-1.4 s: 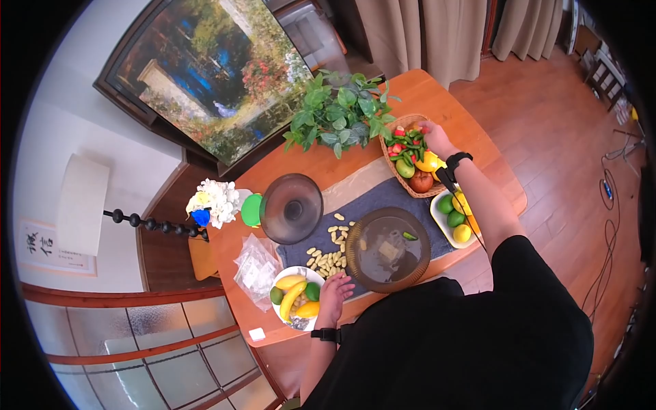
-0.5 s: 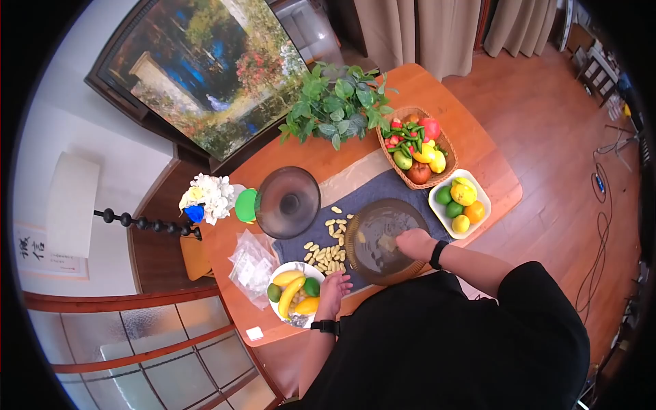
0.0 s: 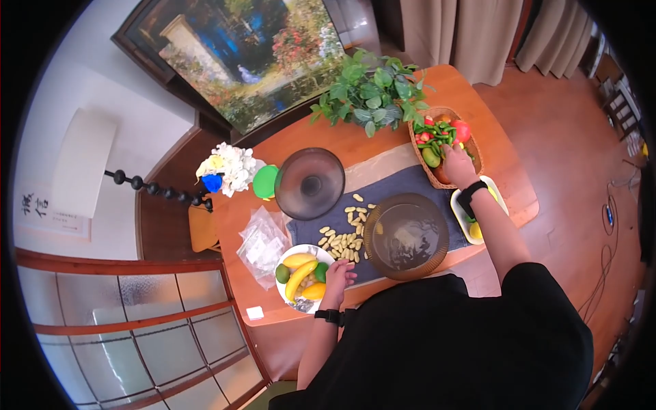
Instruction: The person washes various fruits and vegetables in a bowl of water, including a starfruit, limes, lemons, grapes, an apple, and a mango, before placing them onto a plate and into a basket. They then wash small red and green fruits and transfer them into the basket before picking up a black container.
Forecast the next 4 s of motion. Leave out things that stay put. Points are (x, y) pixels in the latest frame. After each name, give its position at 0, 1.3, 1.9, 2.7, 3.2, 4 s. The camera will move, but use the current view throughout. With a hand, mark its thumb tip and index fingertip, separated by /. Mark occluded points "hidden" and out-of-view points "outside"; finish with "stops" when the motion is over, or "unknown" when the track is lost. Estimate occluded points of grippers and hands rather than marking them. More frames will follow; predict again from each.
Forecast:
bunch of peanuts: (345, 241) (344, 239) (337, 231) (404, 244) (404, 244) (349, 247)
left hand: (345, 264)/(348, 260) (336, 224)/(334, 218) (325, 220)/(335, 222) (355, 235)/(359, 231) (363, 258)/(367, 257) (349, 250)/(337, 251)
right hand: (449, 157)/(446, 147) (338, 223)/(340, 214) (332, 219)/(333, 218) (414, 229)/(408, 225) (385, 197)/(385, 185) (351, 229)/(354, 216)

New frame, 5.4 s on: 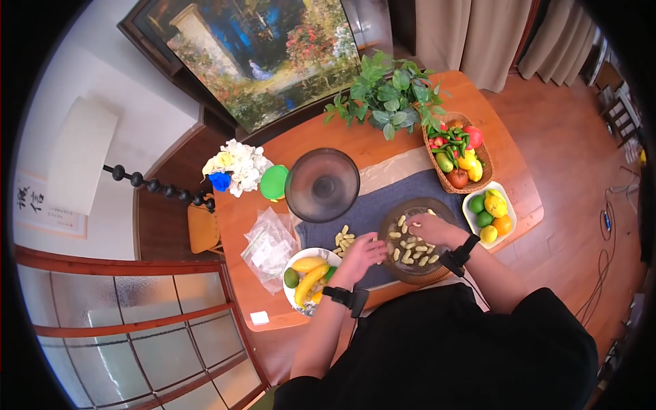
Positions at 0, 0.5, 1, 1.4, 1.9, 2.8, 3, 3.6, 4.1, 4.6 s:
bunch of peanuts: (412, 246) (412, 246) (412, 246) (412, 246) (412, 246) (351, 240) (349, 240) (352, 239) (347, 231) (392, 230)
left hand: (368, 235)/(375, 233) (357, 242)/(349, 225) (383, 257)/(392, 227) (373, 245)/(383, 226) (356, 233)/(353, 222) (347, 231)/(346, 226) (345, 229)/(345, 224) (341, 225)/(348, 229) (342, 225)/(347, 224) (386, 229)/(388, 226)
right hand: (410, 231)/(408, 228) (367, 284)/(370, 260) (386, 290)/(384, 268) (382, 268)/(375, 250) (356, 257)/(364, 235) (356, 254)/(361, 232) (356, 247)/(360, 228) (359, 241)/(369, 231) (347, 232)/(350, 227) (391, 235)/(392, 228)

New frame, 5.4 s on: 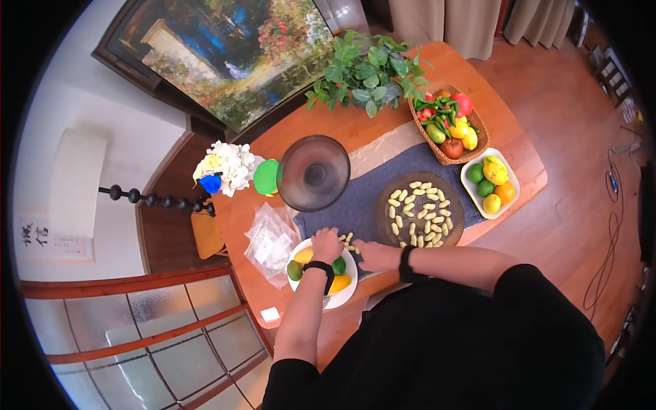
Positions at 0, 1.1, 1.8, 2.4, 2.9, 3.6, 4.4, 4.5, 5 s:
bunch of peanuts: (347, 243) (352, 235) (415, 220) (417, 218) (417, 218) (415, 225) (421, 227) (420, 224) (422, 231)
left hand: (341, 241)/(337, 230) (351, 234)/(351, 227) (403, 234)/(402, 210) (344, 246)/(342, 244) (343, 247)/(343, 245) (404, 224)/(400, 217) (410, 218)/(411, 207) (404, 208)/(405, 199) (415, 224)/(409, 208)
right hand: (363, 262)/(359, 245) (351, 229)/(353, 224) (423, 215)/(418, 208) (440, 232)/(434, 220) (442, 221)/(436, 206) (421, 208)/(414, 195) (430, 218)/(420, 210) (430, 207)/(419, 200) (426, 228)/(423, 213)

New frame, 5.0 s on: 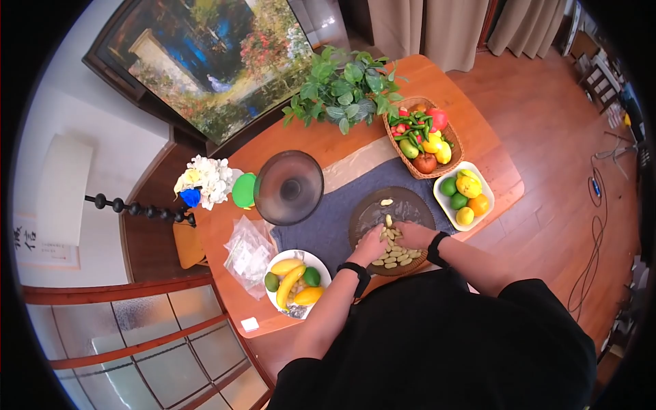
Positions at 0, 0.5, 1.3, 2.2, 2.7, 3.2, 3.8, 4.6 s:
white plate of fruit: (298, 284) (298, 284) (298, 284) (298, 284) (300, 283) (305, 278) (312, 266) (318, 257)
bunch of peanuts: (394, 244) (392, 243) (393, 238) (380, 239) (380, 239) (380, 239) (380, 239) (389, 237)
left hand: (386, 237)/(381, 222) (384, 220)/(384, 223) (389, 233)/(381, 220) (317, 273)/(323, 275) (298, 317)/(301, 316) (318, 309)/(317, 306) (319, 298)/(317, 295) (327, 301)/(330, 305)
right hand: (398, 241)/(395, 227) (392, 233)/(388, 225) (394, 231)/(394, 211) (396, 218)/(394, 211) (390, 217)/(388, 213) (409, 220)/(408, 216) (409, 220)/(407, 208) (372, 249)/(366, 238)

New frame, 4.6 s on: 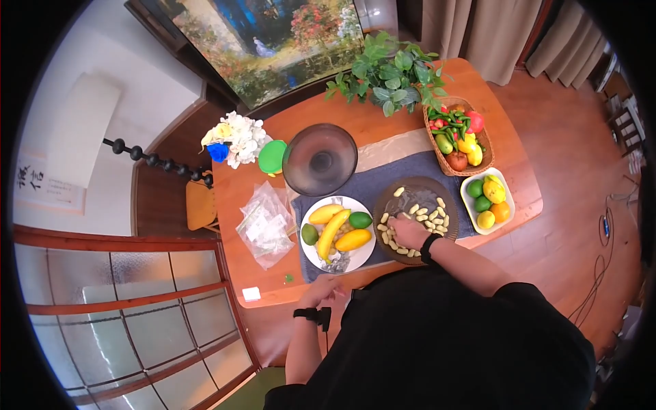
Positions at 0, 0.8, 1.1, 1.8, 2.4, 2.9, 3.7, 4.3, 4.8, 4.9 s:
bunch of peanuts: (415, 224) (415, 235) (413, 232) (360, 232) (346, 230) (341, 236) (341, 236) (408, 219) (402, 228) (401, 224)
left hand: (341, 280)/(343, 284) (413, 231)/(412, 222) (405, 210)/(411, 213) (345, 221)/(350, 223) (325, 233)/(327, 230) (327, 276)/(331, 276) (310, 287)/(311, 287) (388, 230)/(387, 221) (396, 212)/(400, 211) (396, 208)/(402, 209)
right hand: (395, 234)/(391, 222) (413, 231)/(416, 219) (407, 215)/(404, 213) (352, 221)/(349, 223) (347, 219)/(344, 220) (403, 197)/(396, 198) (427, 199)/(424, 196) (410, 208)/(409, 187) (399, 213)/(396, 214) (398, 211)/(396, 212)

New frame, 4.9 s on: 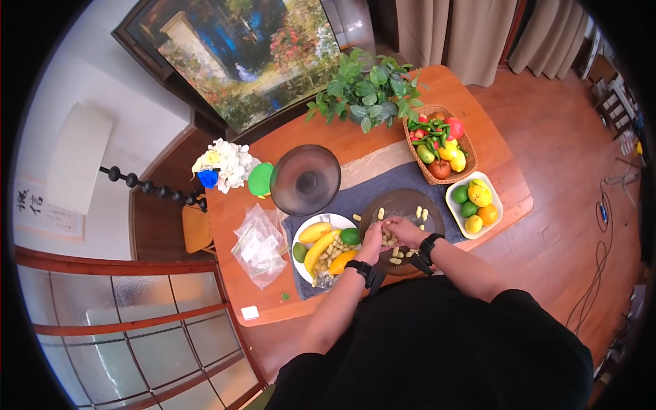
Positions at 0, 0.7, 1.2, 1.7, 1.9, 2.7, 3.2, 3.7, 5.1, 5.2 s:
bunch of peanuts: (388, 237) (340, 243) (331, 245) (334, 245) (334, 245) (405, 250) (399, 254) (366, 232) (332, 250) (332, 250)
left hand: (381, 222)/(387, 222) (328, 234)/(335, 231) (308, 238)/(320, 232) (313, 237)/(317, 233) (343, 234)/(346, 228) (397, 237)/(399, 222) (395, 240)/(398, 236) (363, 232)/(364, 224) (309, 285)/(307, 282) (312, 280)/(310, 277)
right hand: (383, 225)/(381, 225) (336, 234)/(335, 233) (331, 233)/(327, 234) (364, 215)/(360, 214) (403, 213)/(397, 205) (409, 244)/(407, 235) (398, 242)/(398, 241) (365, 229)/(363, 228) (379, 190)/(377, 186) (384, 206)/(382, 199)

